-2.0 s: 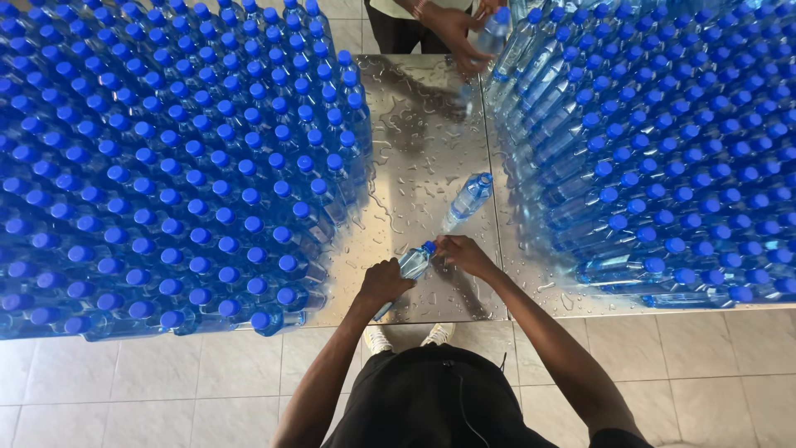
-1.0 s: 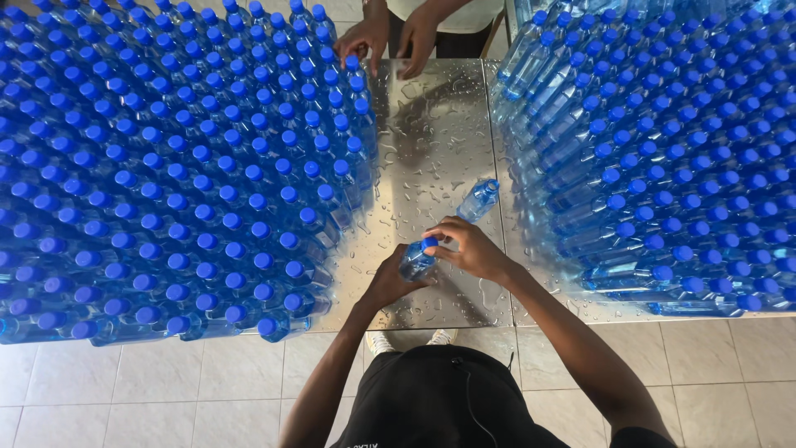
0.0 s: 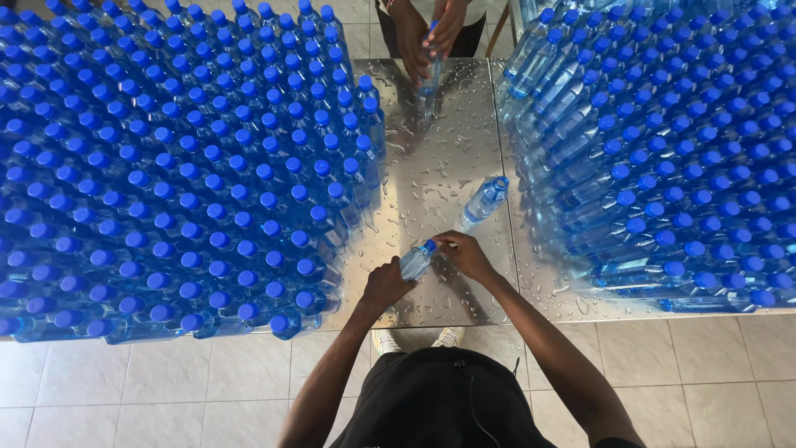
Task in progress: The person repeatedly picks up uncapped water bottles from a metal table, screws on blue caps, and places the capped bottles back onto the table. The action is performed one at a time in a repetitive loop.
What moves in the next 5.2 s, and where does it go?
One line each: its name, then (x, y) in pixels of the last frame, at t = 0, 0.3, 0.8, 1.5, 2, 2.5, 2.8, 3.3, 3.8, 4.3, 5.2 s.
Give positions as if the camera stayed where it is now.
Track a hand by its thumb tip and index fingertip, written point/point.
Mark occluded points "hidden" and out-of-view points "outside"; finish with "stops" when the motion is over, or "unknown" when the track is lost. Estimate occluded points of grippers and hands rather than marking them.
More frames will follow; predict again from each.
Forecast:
blue-capped water bottle: (412, 265) (417, 261) (414, 255) (400, 260) (399, 265) (412, 276) (430, 284) (506, 300) (542, 314) (602, 273) hidden
left hand: (418, 283)/(400, 269) (430, 285)/(410, 259) (435, 280)/(415, 236) (407, 278)/(389, 262) (409, 286)/(391, 265) (419, 297)/(414, 260) (430, 311)/(429, 274) (497, 321)/(498, 285) (544, 335)/(551, 302) (604, 300)/(588, 247) (375, 344)/(363, 330)
right hand: (439, 242)/(432, 238) (439, 246)/(435, 233) (453, 238)/(448, 224) (423, 238)/(418, 233) (421, 244)/(420, 236) (433, 270)/(435, 245) (450, 267)/(464, 282) (530, 283)/(539, 301) (582, 321)/(586, 316) (614, 270)/(625, 263) (320, 331)/(322, 285)

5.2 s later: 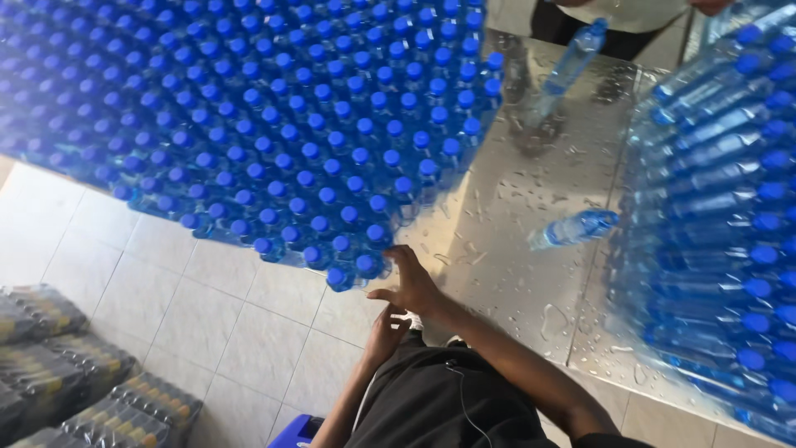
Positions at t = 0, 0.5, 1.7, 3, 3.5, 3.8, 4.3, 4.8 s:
blue-capped water bottle: (369, 264) (381, 265) (469, 268) (477, 345) (552, 356) (561, 354) (629, 382) (686, 370)
left hand: (409, 320)/(403, 302) (396, 307)/(388, 302) (475, 285)/(463, 262) (473, 383)/(503, 346) (549, 377)/(569, 348) (567, 362)/(599, 350) (639, 408)/(663, 378) (593, 351)/(595, 316)
right hand: (367, 294)/(383, 252) (376, 279)/(392, 252) (527, 284)/(521, 278) (509, 366)/(524, 349) (606, 360)/(600, 363) (634, 374)/(628, 398) (667, 413)/(681, 398) (684, 378)/(735, 375)

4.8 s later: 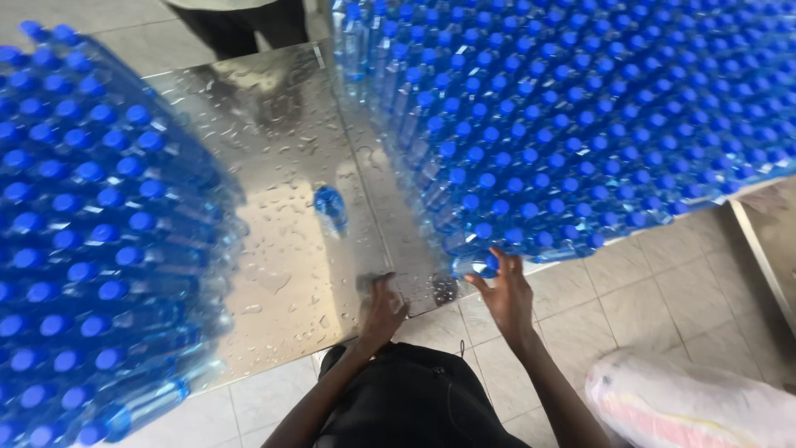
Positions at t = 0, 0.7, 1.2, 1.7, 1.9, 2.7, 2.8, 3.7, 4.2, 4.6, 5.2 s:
blue-capped water bottle: (158, 341) (158, 341) (179, 337) (185, 339) (227, 313) (277, 294) (275, 294) (242, 313) (251, 302) (257, 303) (278, 312)
left hand: (409, 300)/(395, 271) (260, 357)/(241, 344) (226, 384)/(184, 376) (217, 324)/(170, 330) (243, 313)/(203, 307) (284, 307)/(267, 298) (279, 307)/(264, 298) (266, 330)/(239, 292) (252, 327)/(234, 311) (255, 329)/(239, 317) (288, 335)/(273, 298)
right hand: (467, 277)/(491, 250) (289, 319)/(292, 294) (177, 365)/(178, 333) (158, 369)/(147, 331) (213, 338)/(194, 317) (320, 289)/(316, 281) (317, 288)/(312, 281) (236, 325)/(218, 311) (276, 283)/(277, 274) (278, 285)/(277, 279) (280, 295)/(322, 309)

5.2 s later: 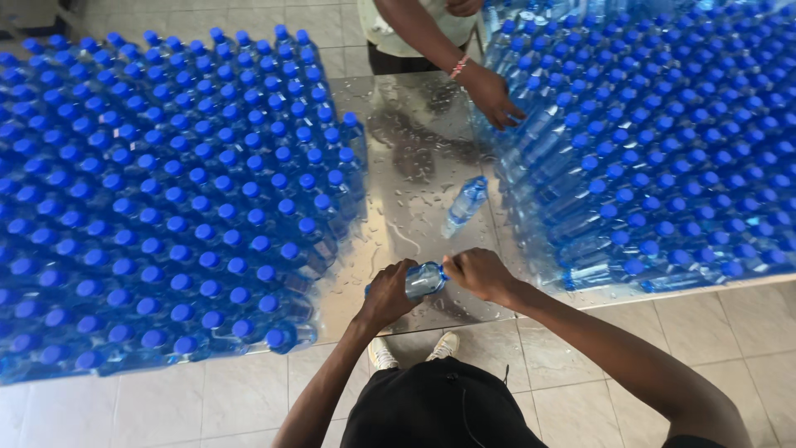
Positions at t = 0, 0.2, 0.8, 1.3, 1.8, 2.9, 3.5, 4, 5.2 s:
blue-capped water bottle: (417, 281) (457, 288) (517, 326) (529, 326) (602, 343) hidden hidden hidden hidden
blue-capped water bottle: (287, 335) (287, 335) (287, 335) (287, 335) (287, 335) (287, 335) (287, 335) (306, 340) (392, 275)
left hand: (424, 302)/(416, 268) (458, 312)/(455, 272) (517, 345)/(527, 309) (528, 331)/(549, 316) (601, 353)/(624, 334) (496, 314)/(487, 296) (346, 336)/(338, 331) (330, 326)/(291, 335) (395, 287)/(386, 276)
right hand: (439, 259)/(466, 282) (477, 298)/(482, 268) (544, 332)/(548, 321) (581, 332)/(578, 358) (657, 365)/(655, 381) (561, 317)/(565, 315) (324, 279)/(321, 262) (342, 305)/(334, 295) (444, 261)/(435, 254)

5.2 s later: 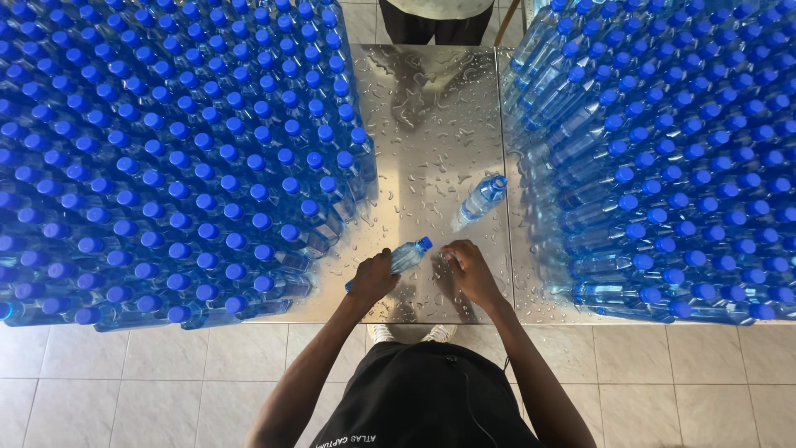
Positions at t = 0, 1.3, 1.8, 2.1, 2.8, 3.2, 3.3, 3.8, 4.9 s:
blue-capped water bottle: (394, 264) (412, 298) (454, 298) (498, 320) (542, 224) hidden hidden hidden hidden
blue-capped water bottle: (364, 162) (364, 162) (364, 162) (364, 162) (364, 162) (364, 162) (364, 162) (364, 157) (410, 271)
left hand: (396, 275)/(388, 262) (408, 322)/(415, 284) (461, 303)/(467, 286) (490, 337)/(499, 308) (549, 260)/(521, 211) (413, 293)/(401, 276) (361, 320)/(348, 309) (360, 302)/(347, 284) (416, 284)/(416, 255)
right hand: (450, 257)/(442, 248) (430, 297)/(448, 292) (510, 287)/(514, 313) (533, 323)/(542, 317) (550, 207)/(556, 199) (570, 133)/(584, 124) (530, 145)/(533, 143) (359, 171)/(366, 130) (434, 269)/(451, 273)

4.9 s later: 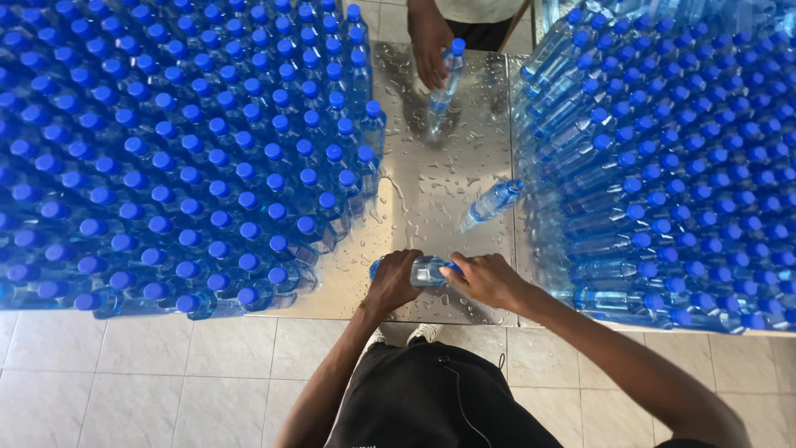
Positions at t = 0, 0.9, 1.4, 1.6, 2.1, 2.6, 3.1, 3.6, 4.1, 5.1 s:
blue-capped water bottle: (419, 271) (437, 297) (460, 298) (456, 285) (540, 249) hidden hidden hidden hidden hidden
blue-capped water bottle: hidden hidden hidden hidden hidden hidden (361, 174) (394, 252) (415, 244) (409, 255)
left hand: (422, 285)/(424, 256) (437, 320)/(435, 284) (464, 320)/(457, 286) (457, 296)/(467, 269) (543, 278)/(526, 225) (406, 316)/(388, 297) (357, 274)/(361, 258) (406, 276)/(372, 228) (420, 270)/(403, 251) (414, 273)/(398, 253)
right hand: (446, 270)/(460, 275) (460, 273)/(465, 294) (490, 285)/(487, 285) (503, 263)/(507, 291) (547, 232)/(554, 229) (556, 196)/(569, 177) (354, 189)/(361, 147) (392, 261)/(417, 220) (440, 237)/(437, 220) (431, 230)/(430, 222)

